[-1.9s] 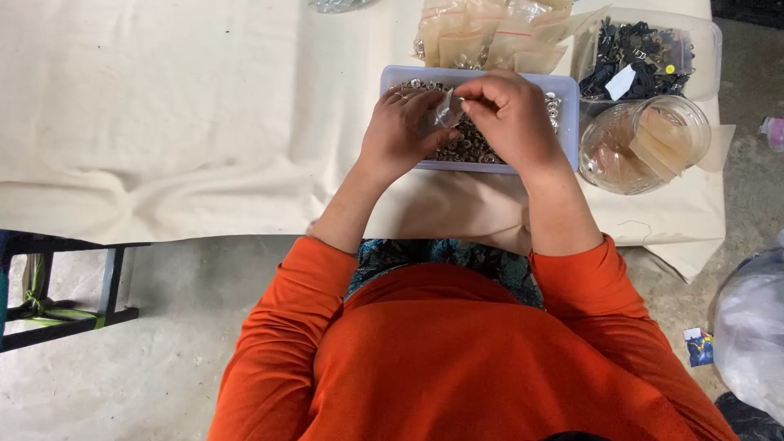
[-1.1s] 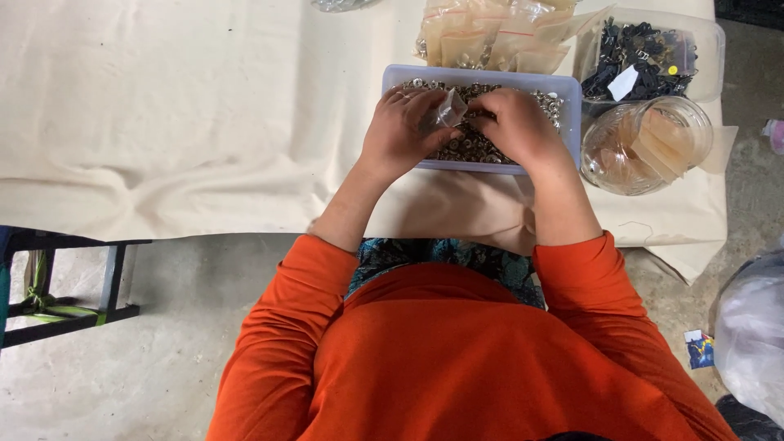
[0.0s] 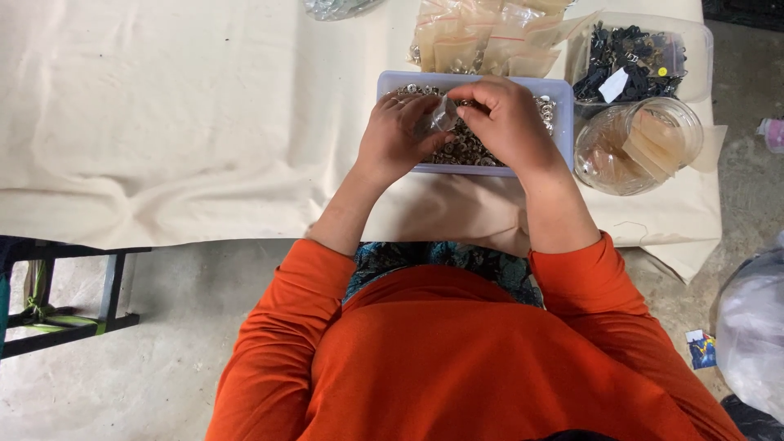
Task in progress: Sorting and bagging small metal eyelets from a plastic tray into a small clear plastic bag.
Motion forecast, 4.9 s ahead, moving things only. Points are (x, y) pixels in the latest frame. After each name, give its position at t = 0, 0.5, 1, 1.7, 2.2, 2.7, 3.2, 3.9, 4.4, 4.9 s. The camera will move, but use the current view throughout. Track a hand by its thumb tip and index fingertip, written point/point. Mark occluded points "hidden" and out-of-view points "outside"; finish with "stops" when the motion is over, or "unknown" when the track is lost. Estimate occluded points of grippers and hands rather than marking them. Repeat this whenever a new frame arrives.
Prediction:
right hand: (460, 109)/(449, 94) (464, 109)/(450, 96) (475, 132)/(469, 128) (455, 108)/(463, 109) (470, 103)/(469, 101) (468, 127)/(469, 126) (468, 105)/(467, 100) (474, 143)/(474, 144) (469, 101)/(467, 100) (465, 151)/(455, 142)

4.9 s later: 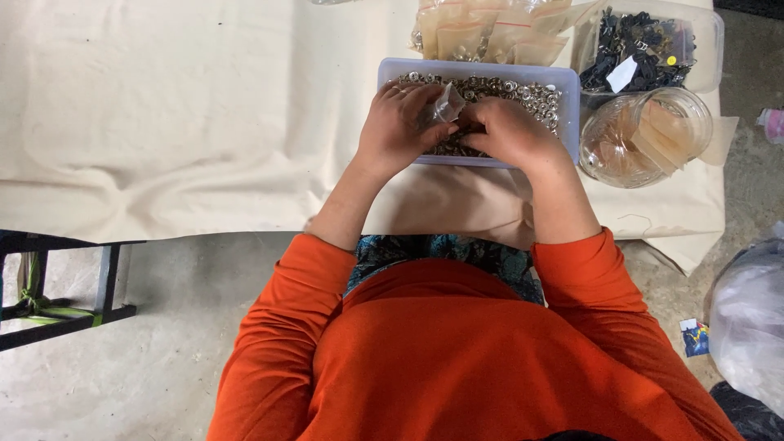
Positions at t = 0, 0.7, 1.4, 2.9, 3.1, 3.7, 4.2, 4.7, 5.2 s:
small clear zip bag: (447, 105) (445, 105) (451, 109) (477, 45) (480, 46) stops
small clear zip bag: (719, 140) (719, 140) (719, 140) (719, 140) (719, 140) hidden hidden (706, 82) (460, 110)
left hand: (457, 130)/(441, 91) (458, 131)/(441, 90) (454, 136)/(427, 127) (448, 129)/(449, 111) (448, 127)/(447, 111) (445, 128)/(446, 113) (445, 127)/(447, 113) (446, 127)/(448, 113) (424, 112)/(445, 117)
right hand: (469, 143)/(458, 133) (466, 98)/(461, 85) (462, 94)/(458, 94) (498, 40)/(497, 48) (494, 45)/(496, 33) (665, 113)/(681, 97) (729, 115)/(768, 96) (737, 100)/(745, 106) (487, 120)/(487, 125)

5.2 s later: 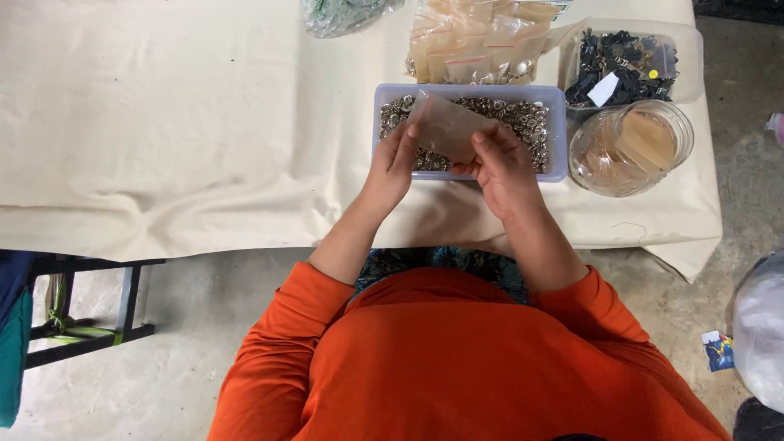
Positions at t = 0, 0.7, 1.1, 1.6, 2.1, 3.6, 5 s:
small clear zip bag: (448, 126) (421, 169) (422, 188) (408, 168) (419, 106) (435, 130) (432, 131)
left hand: (414, 129)/(435, 133) (445, 158)/(436, 152) (447, 184)/(459, 169) (436, 173)/(443, 146) (433, 119)/(419, 85) (455, 148)/(441, 105) (448, 150)/(434, 113)
right hand: (476, 134)/(476, 139) (450, 160)/(444, 149) (443, 195)/(432, 180) (480, 140)/(468, 134) (447, 155)/(435, 145) (456, 120)/(448, 106) (454, 115)/(445, 107)

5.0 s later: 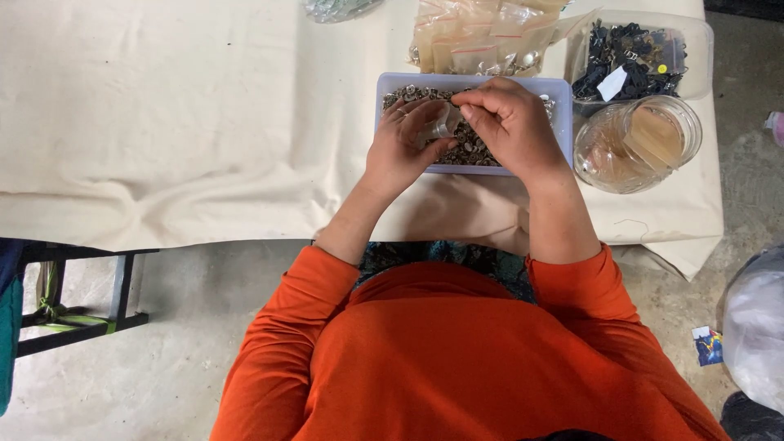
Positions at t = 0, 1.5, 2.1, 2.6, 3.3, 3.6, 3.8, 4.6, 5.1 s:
right hand: (464, 107)/(455, 99) (481, 106)/(480, 96) (461, 109)/(460, 102) (458, 111)/(457, 101) (453, 119)/(449, 103) (478, 148)/(483, 126) (477, 131)/(472, 126) (457, 114)/(458, 106) (452, 116)/(448, 114)

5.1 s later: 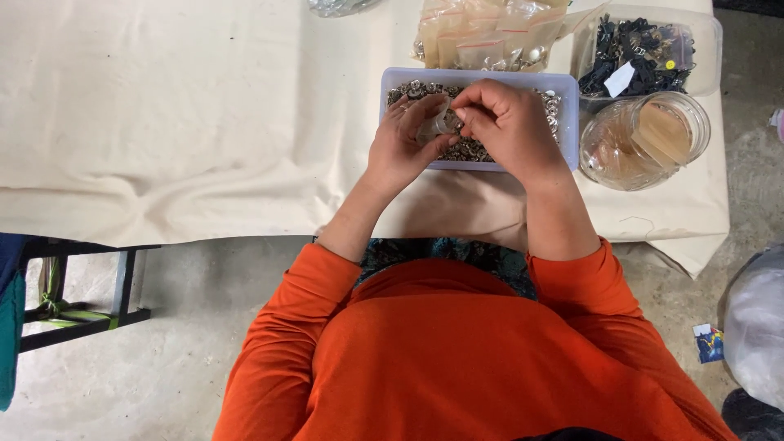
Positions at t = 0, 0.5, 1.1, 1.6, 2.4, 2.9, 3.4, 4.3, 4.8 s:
right hand: (458, 111)/(454, 108) (465, 104)/(462, 99) (467, 114)/(466, 112) (463, 107)/(460, 104) (460, 103)/(462, 103) (467, 140)/(464, 125) (485, 109)/(480, 106) (466, 101)/(463, 92) (478, 115)/(468, 104)

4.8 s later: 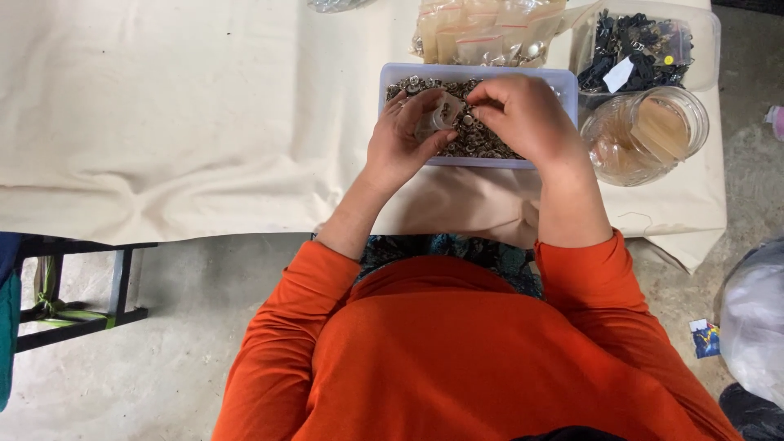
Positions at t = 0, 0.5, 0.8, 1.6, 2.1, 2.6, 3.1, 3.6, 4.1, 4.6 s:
right hand: (476, 111)/(467, 101) (472, 113)/(471, 107) (484, 102)/(485, 101) (462, 103)/(460, 95) (477, 144)/(479, 132) (487, 105)/(483, 98) (462, 108)/(457, 97) (465, 109)/(454, 100) (468, 105)/(464, 97) (461, 112)/(457, 96)

